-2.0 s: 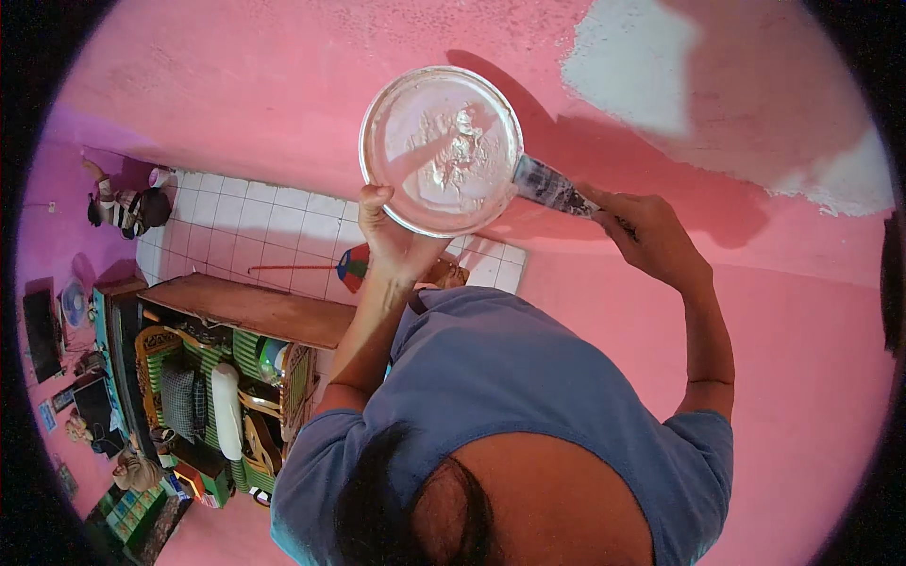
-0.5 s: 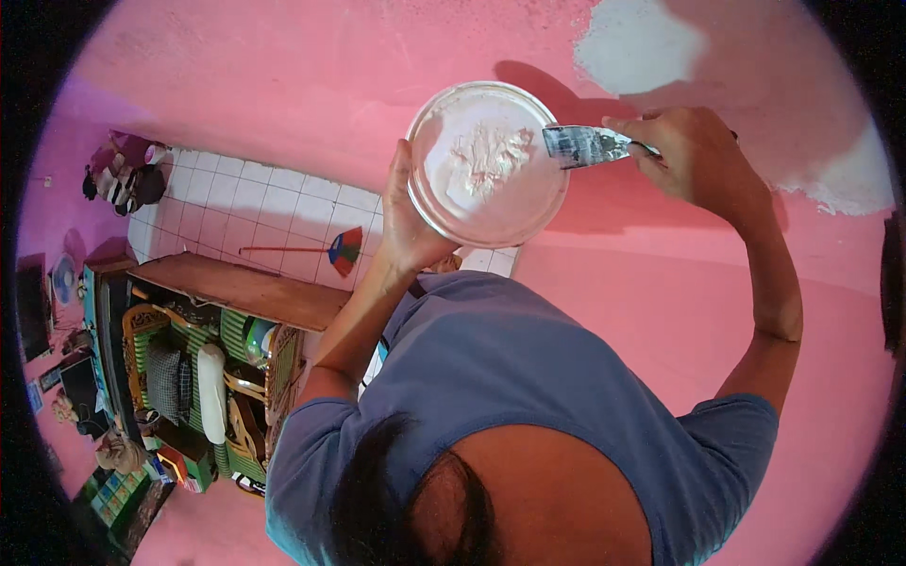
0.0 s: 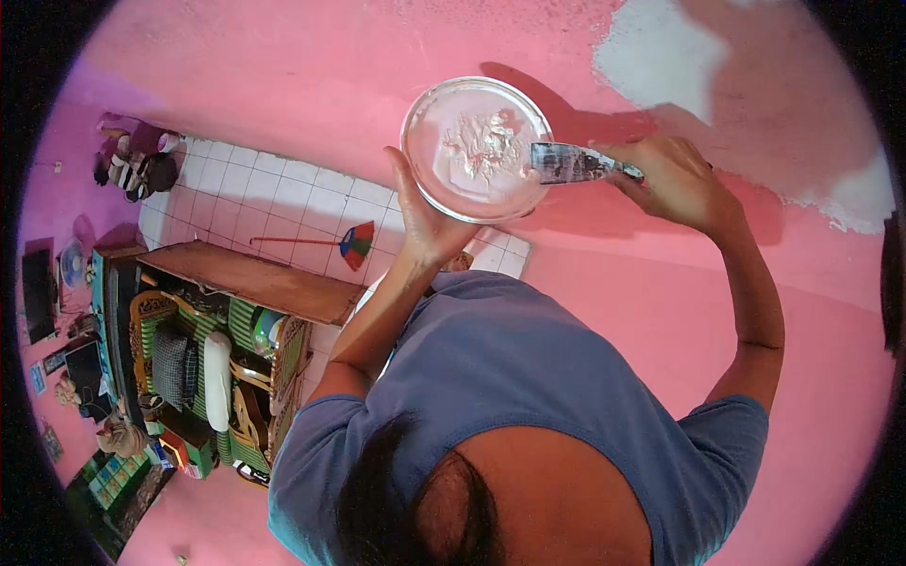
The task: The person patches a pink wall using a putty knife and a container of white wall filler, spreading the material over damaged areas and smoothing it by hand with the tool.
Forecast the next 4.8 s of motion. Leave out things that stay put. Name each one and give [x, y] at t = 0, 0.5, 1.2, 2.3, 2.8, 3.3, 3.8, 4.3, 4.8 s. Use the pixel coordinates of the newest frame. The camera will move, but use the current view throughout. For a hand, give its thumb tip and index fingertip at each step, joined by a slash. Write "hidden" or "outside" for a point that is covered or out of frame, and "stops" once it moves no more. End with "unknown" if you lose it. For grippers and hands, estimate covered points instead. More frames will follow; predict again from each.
metal putty knife with dark handle: [606, 166] [547, 190] [594, 170] [569, 162] [562, 177] [563, 167] [562, 172] [583, 173] [573, 165]
left hand: [380, 150]/[465, 123] [393, 158]/[465, 128] [380, 154]/[461, 123] [399, 136]/[475, 118] [402, 139]/[467, 109] [408, 148]/[478, 116] [406, 150]/[472, 121] unknown
right hand: [618, 175]/[609, 160] [566, 206]/[555, 174] [611, 181]/[609, 155] [605, 184]/[569, 157] [594, 207]/[560, 181] [591, 194]/[560, 168] [593, 195]/[559, 170] [610, 200]/[575, 171] [607, 195]/[576, 165]

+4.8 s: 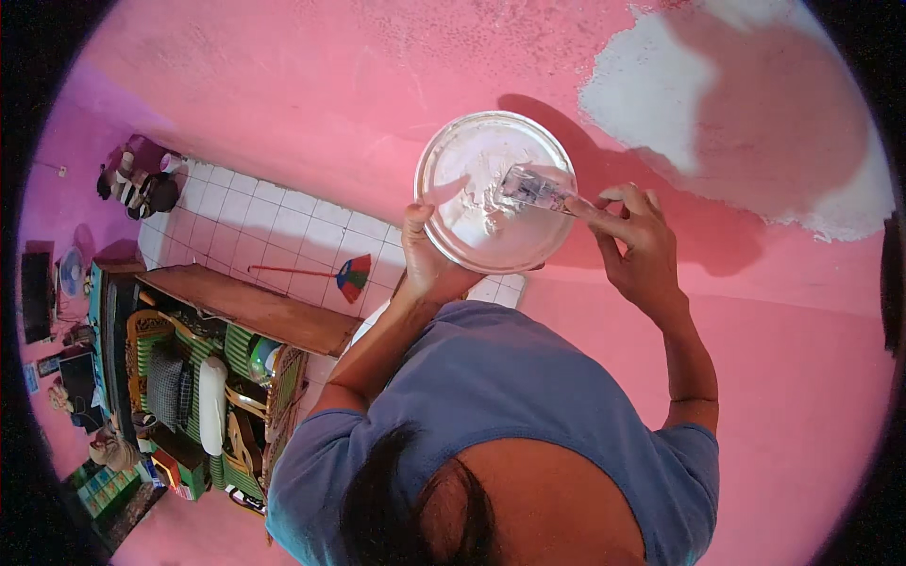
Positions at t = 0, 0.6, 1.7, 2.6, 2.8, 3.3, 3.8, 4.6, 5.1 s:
round white plastic lid with filler: [495, 191] [493, 199] [508, 225] [495, 233] [482, 208] [452, 197] [453, 200] [461, 192] [458, 194]
metal putty knife with dark handle: [571, 202] [621, 210] [580, 158] [518, 181] [573, 158] [550, 206] [522, 223] [520, 210] [512, 212]
left hand: [424, 199]/[475, 166] [416, 191]/[463, 166] [438, 169]/[502, 180] [443, 175]/[495, 184] [409, 176]/[460, 165] [384, 190]/[429, 169] [382, 204]/[435, 173] [395, 200]/[446, 167] [382, 201]/[432, 167]
right hand: [601, 229]/[574, 202] [630, 212]/[616, 194] [584, 157]/[569, 153] [529, 178]/[522, 176] [585, 155]/[555, 145] [561, 212]/[544, 200] [531, 230]/[511, 209] [539, 216]/[522, 194] [527, 232]/[510, 208]

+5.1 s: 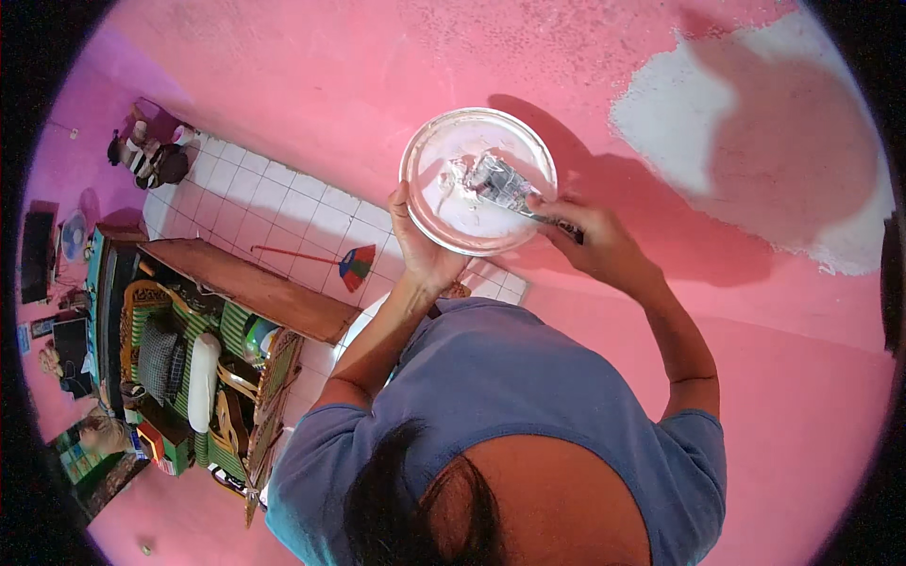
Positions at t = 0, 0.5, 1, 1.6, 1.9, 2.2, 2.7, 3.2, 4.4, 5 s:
round white plastic lid with filler: [478, 181] [481, 183] [476, 172] [486, 155] [488, 147] [497, 147] [493, 147] [490, 146] stops
metal putty knife with dark handle: [532, 204] [540, 207] [578, 209] [620, 201] [687, 114] [680, 5] outside [653, 9] outside [665, 22]
left hand: [399, 180]/[453, 152] [400, 182]/[458, 155] [396, 173]/[456, 143] [398, 163]/[461, 126] [401, 152]/[467, 112] [410, 144]/[470, 111] stops
right hand: [547, 225]/[531, 199] [553, 225]/[543, 204] [593, 204]/[578, 206] [644, 225]/[602, 191] [671, 187]/[676, 125] [660, 68]/[670, 3] [659, 2]/outside [650, 60]/[644, 14] [668, 48]/outside [651, 72]/[648, 28]

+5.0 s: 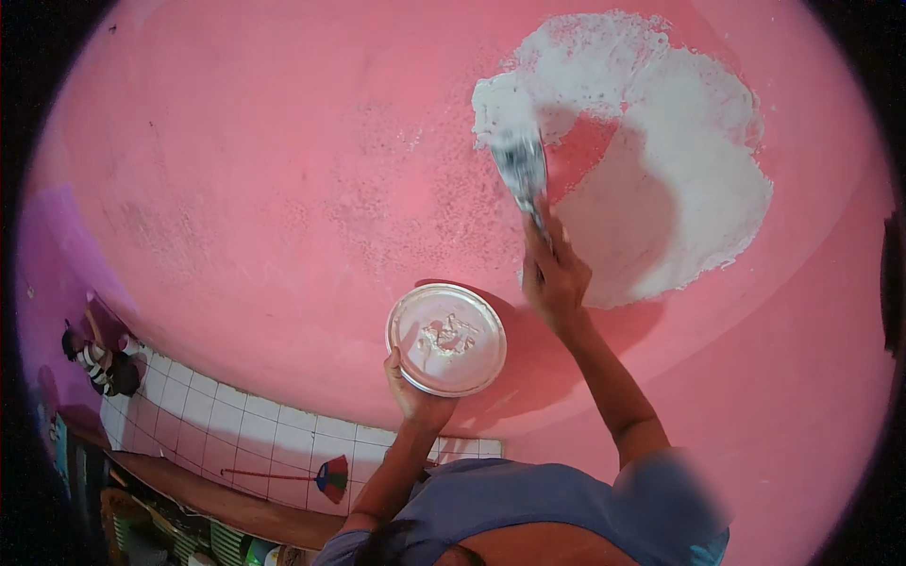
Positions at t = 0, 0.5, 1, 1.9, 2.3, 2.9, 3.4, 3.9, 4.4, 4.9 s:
metal putty knife with dark handle: [532, 200] [525, 216] [517, 118] [521, 135] [516, 151] [524, 180] [521, 211] [534, 192] [529, 139] [534, 166]
right hand: [535, 238]/[524, 212] [533, 248]/[521, 226] [521, 163]/[511, 127] [528, 184]/[518, 149] [520, 196]/[511, 159] [525, 221]/[517, 189] [527, 241]/[517, 213] [536, 228]/[527, 198] [535, 194]/[529, 156] [536, 215]/[527, 180]

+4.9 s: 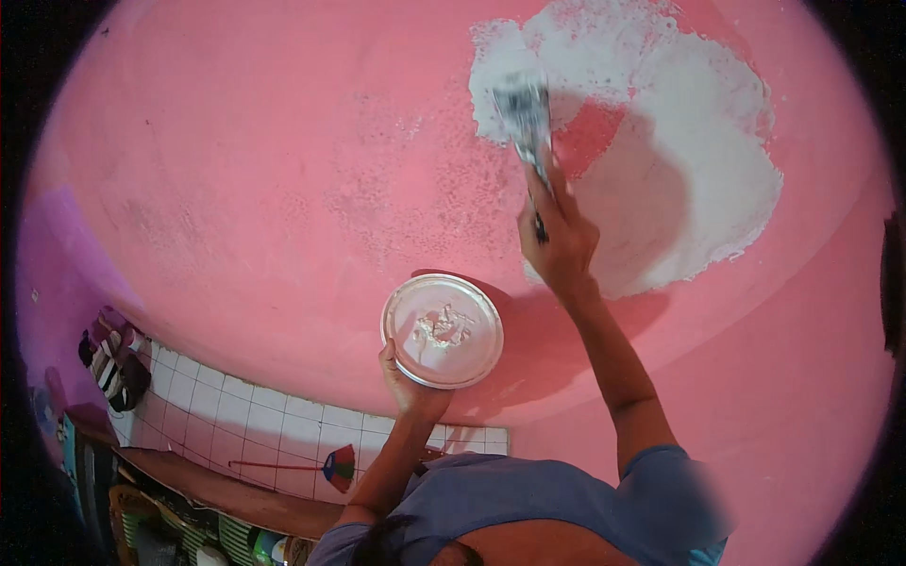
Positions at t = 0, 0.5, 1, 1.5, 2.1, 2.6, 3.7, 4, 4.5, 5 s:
metal putty knife with dark handle: [535, 153] [537, 181] [543, 173] [555, 142] [559, 143] [557, 134] [566, 192] [548, 117] [582, 107] [590, 151]
right hand: [538, 204]/[528, 167] [544, 226]/[534, 191] [549, 209]/[539, 179] [555, 193]/[549, 158] [564, 190]/[560, 157] [555, 192]/[555, 158] [562, 229]/[559, 203] [551, 174]/[548, 135] [576, 166]/[581, 124] [585, 194]/[588, 160]

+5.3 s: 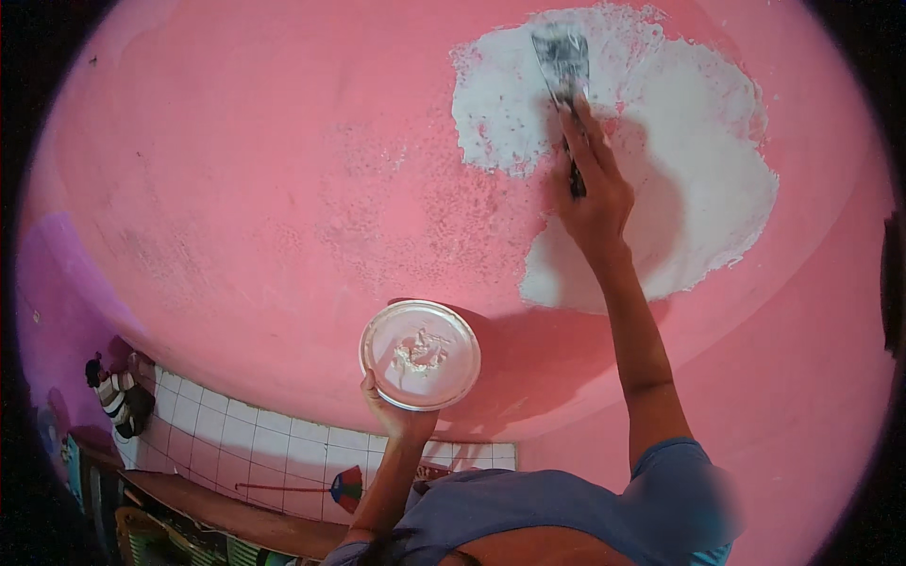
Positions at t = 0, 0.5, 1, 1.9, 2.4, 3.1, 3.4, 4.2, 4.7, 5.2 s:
metal putty knife with dark handle: [569, 102] [574, 92] [562, 208] [545, 218] [519, 154] [511, 229] [528, 189] [544, 109] [572, 163] [549, 203]
right hand: [571, 158]/[566, 117] [571, 150]/[571, 105] [561, 252]/[555, 224] [544, 254]/[539, 230] [519, 207]/[511, 170] [509, 259]/[506, 230] [515, 234]/[512, 202] [527, 164]/[528, 123] [555, 204]/[563, 172] [543, 236]/[547, 207]

